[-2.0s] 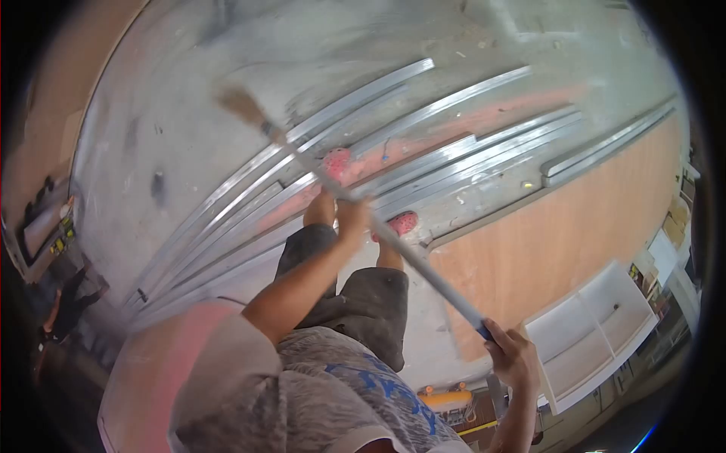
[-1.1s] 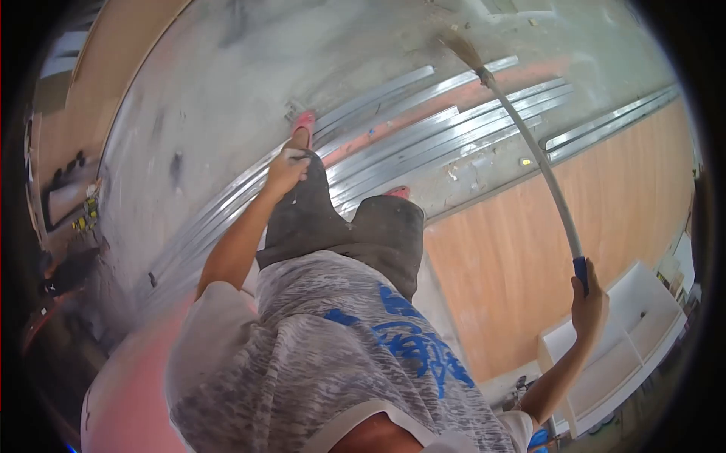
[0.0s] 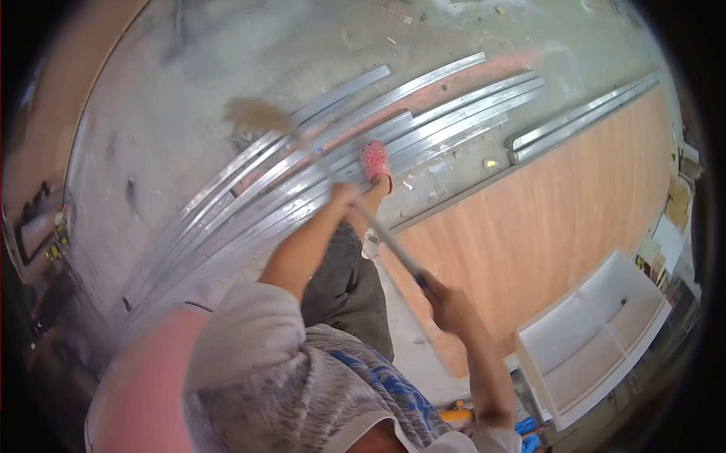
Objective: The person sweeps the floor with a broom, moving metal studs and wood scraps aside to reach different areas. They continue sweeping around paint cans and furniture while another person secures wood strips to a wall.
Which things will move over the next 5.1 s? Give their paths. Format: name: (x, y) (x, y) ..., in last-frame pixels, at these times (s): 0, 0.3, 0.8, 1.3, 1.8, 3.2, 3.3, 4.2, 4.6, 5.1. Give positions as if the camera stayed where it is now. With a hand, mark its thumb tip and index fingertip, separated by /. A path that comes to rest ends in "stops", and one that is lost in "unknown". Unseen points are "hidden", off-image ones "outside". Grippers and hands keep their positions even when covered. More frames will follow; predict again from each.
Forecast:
long-handled broom with blue grip: (331, 179) (475, 108) (378, 124) (471, 54) (466, 21) (590, 41) (576, 28) (553, 3) outside outside
left hand: (352, 180)/(357, 188) (490, 128)/(471, 121) (383, 141)/(367, 143) (497, 77)/(472, 73) (478, 42)/(455, 32) (562, 42)/(562, 47) (555, 31)/(557, 36) (552, 9)/(549, 15) outside outside
right hand: (428, 291)/(424, 272) (540, 276)/(541, 258) (496, 191)/(487, 174) (579, 157)/(572, 143) (537, 108)/(532, 101) (649, 74)/(638, 60) (633, 52)/(623, 43) (602, 7)/(594, 3) outside outside

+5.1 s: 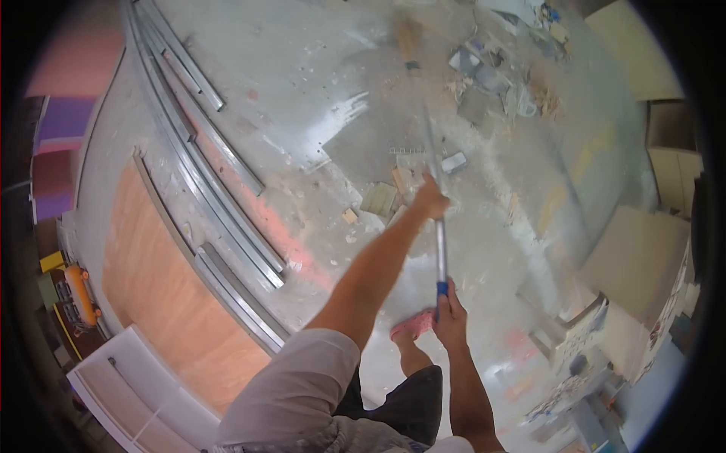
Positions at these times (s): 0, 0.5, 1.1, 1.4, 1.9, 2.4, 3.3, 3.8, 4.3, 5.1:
long-handled broom with blue grip: (432, 159) (392, 359) (552, 303) (457, 380) (538, 332) (471, 298) (411, 129) (360, 339) (358, 218) (358, 84)
left hand: (441, 197)/(418, 164) (428, 365)/(412, 360) (560, 321)/(542, 308) (495, 398)/(482, 389) (549, 368)/(532, 358) (476, 319)/(464, 316) (436, 267)/(424, 227) (222, 348)/(243, 317) (220, 220)/(239, 204) (173, 132)/(195, 115)
right hand: (444, 295)/(446, 278) (478, 422)/(477, 407) (557, 393)/(561, 377) (519, 440)/(519, 430) (539, 426)/(542, 414) (497, 391)/(500, 376) (418, 404)/(433, 377) (312, 336)/(325, 322) (339, 208)/(354, 216) (335, 83)/(356, 103)

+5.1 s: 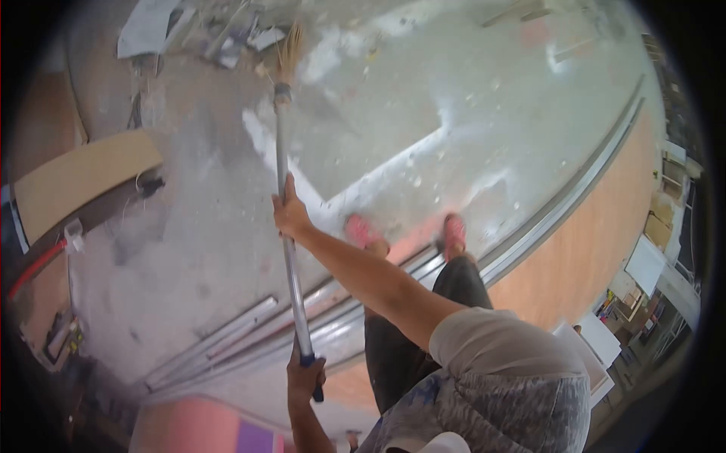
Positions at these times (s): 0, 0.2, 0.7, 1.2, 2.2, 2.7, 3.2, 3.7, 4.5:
long-handled broom with blue grip: (282, 181) (335, 205) (441, 91) outside outside hidden hidden hidden hidden
left hand: (326, 359)/(307, 338) (340, 414)/(344, 402) (458, 224)/(443, 210) (565, 51)/(552, 53) outside unknown
right hand: (281, 204)/(299, 181) (321, 249)/(342, 207) (425, 116)/(431, 104) (575, 50)/(557, 22) unknown

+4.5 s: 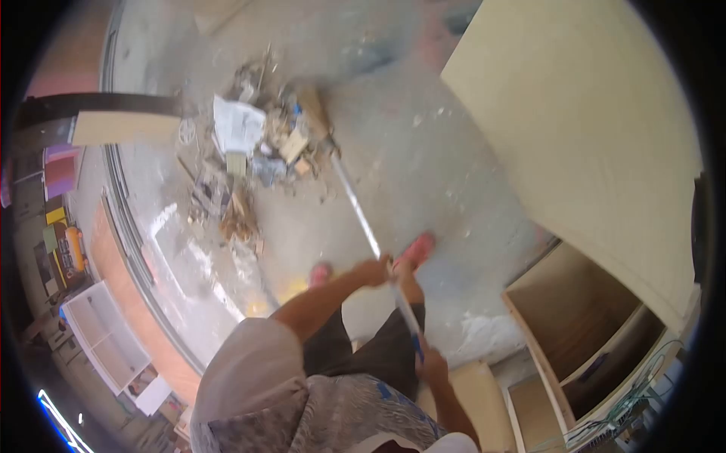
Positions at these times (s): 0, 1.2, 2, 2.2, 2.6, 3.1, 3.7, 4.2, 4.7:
long-handled broom with blue grip: (362, 217) (387, 95) (304, 67) (300, 77) (244, 14) (230, 11) (175, 1) outside outside
left hand: (395, 275)/(389, 259) (415, 117)/(415, 111) (327, 69)/(326, 65) (318, 91)/(316, 87) (273, 26)/(269, 22) (245, 20)/(245, 19) (189, 3)/(187, 3) outside outside
right hand: (419, 355)/(423, 332) (514, 267)/(513, 241) (436, 43)/(418, 41) (422, 21)/(397, 24) outside outside outside unknown

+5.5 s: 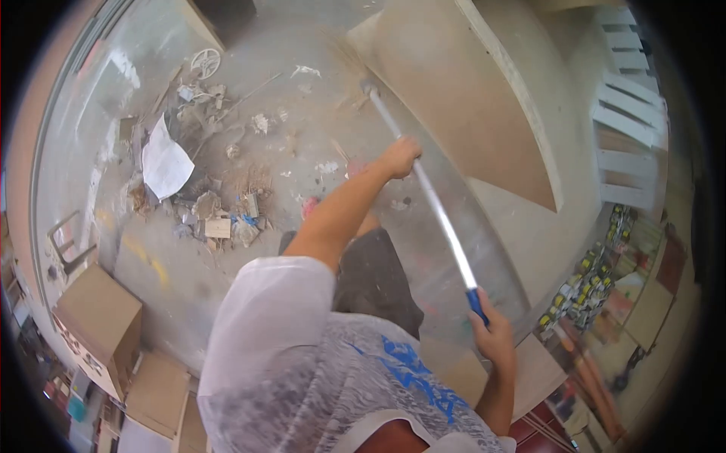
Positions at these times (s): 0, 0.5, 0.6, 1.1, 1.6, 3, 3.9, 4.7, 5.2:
long-handled broom with blue grip: (414, 164) (437, 298) (419, 306) (439, 357) (480, 341) hidden hidden hidden hidden
left hand: (407, 165)/(411, 161) (405, 267)/(411, 262) (384, 271)/(387, 263) (410, 304)/(415, 299) (457, 263)/(465, 243) outside unknown
right hand: (469, 314)/(475, 291) (470, 386)/(472, 369) (459, 380)/(460, 365) (511, 403)/(517, 389) (581, 451)/(582, 445) unknown

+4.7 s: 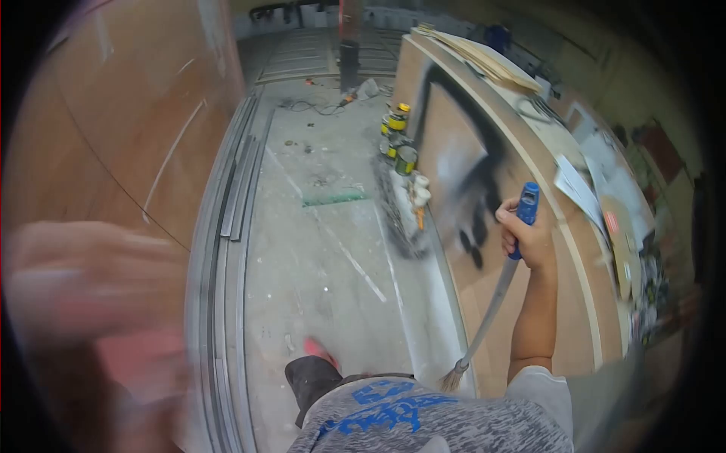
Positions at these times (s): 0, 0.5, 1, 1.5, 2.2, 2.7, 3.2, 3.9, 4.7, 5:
long-handled broom with blue grip: (493, 306) (383, 100) (343, 51) (331, 41) (340, 70) (344, 85) (341, 85) (313, 27) (315, 18) (308, 16)
orange corded angle grinder: (346, 101) (346, 101) (346, 101) (346, 101) (346, 101) (351, 97) (311, 99) (298, 37) hidden hidden
left hand: (165, 307)/(131, 250) (280, 76)/(293, 61) (235, 89)/(235, 92) (282, 87)/(281, 90) (329, 94)/(327, 96) (349, 104)/(346, 102) (312, 104)/(310, 104) (318, 55)/(321, 57) (308, 9)/(310, 9) (301, 10)/(302, 11)
right hand: (502, 208)/(505, 209) (403, 63)/(409, 63) (366, 19)/(365, 20) (344, 26)/(346, 28) (337, 69)/(339, 71) (338, 87)/(341, 86) (338, 87)/(339, 87) (315, 26)/(318, 26) (309, 11)/(312, 9) (309, 33)/(308, 36)

